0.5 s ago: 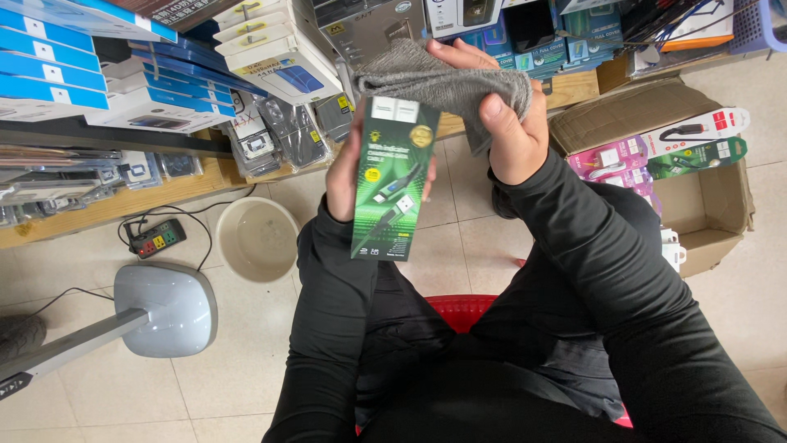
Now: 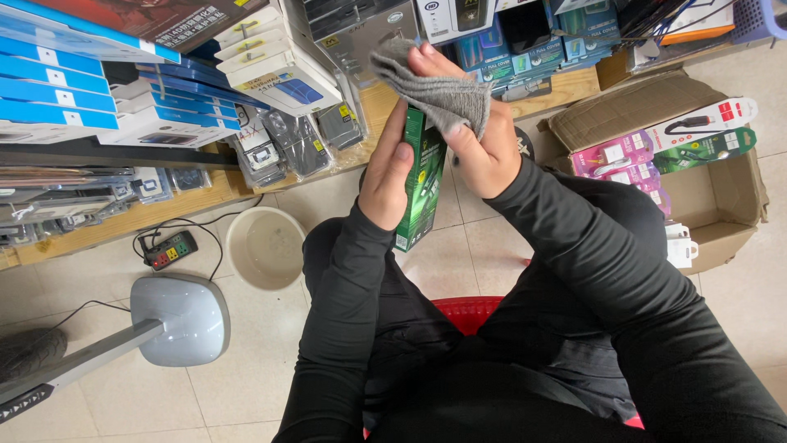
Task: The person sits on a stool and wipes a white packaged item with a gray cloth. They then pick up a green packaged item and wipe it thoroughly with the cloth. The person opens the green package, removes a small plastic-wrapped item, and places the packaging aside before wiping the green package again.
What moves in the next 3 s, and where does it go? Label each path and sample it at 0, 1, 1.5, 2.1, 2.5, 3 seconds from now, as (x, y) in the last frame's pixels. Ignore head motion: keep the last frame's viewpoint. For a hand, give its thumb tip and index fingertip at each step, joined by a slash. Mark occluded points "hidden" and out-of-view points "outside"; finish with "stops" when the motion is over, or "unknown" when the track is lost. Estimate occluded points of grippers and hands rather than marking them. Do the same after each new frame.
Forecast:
green cable package: (421, 178) (419, 125) (398, 91) (401, 89) (413, 137) (428, 182)
gray cloth: (437, 94) (452, 80) (450, 84) (448, 81) (458, 76) (462, 118)
left hand: (402, 145)/(405, 90) (413, 141)/(412, 89) (420, 119)/(406, 80) (419, 120)/(407, 79) (406, 132)/(402, 81) (427, 147)/(436, 97)
right hand: (457, 114)/(422, 63) (475, 66)/(477, 63) (475, 70)/(471, 69) (459, 85)/(443, 74) (485, 83)/(454, 74) (474, 127)/(443, 104)

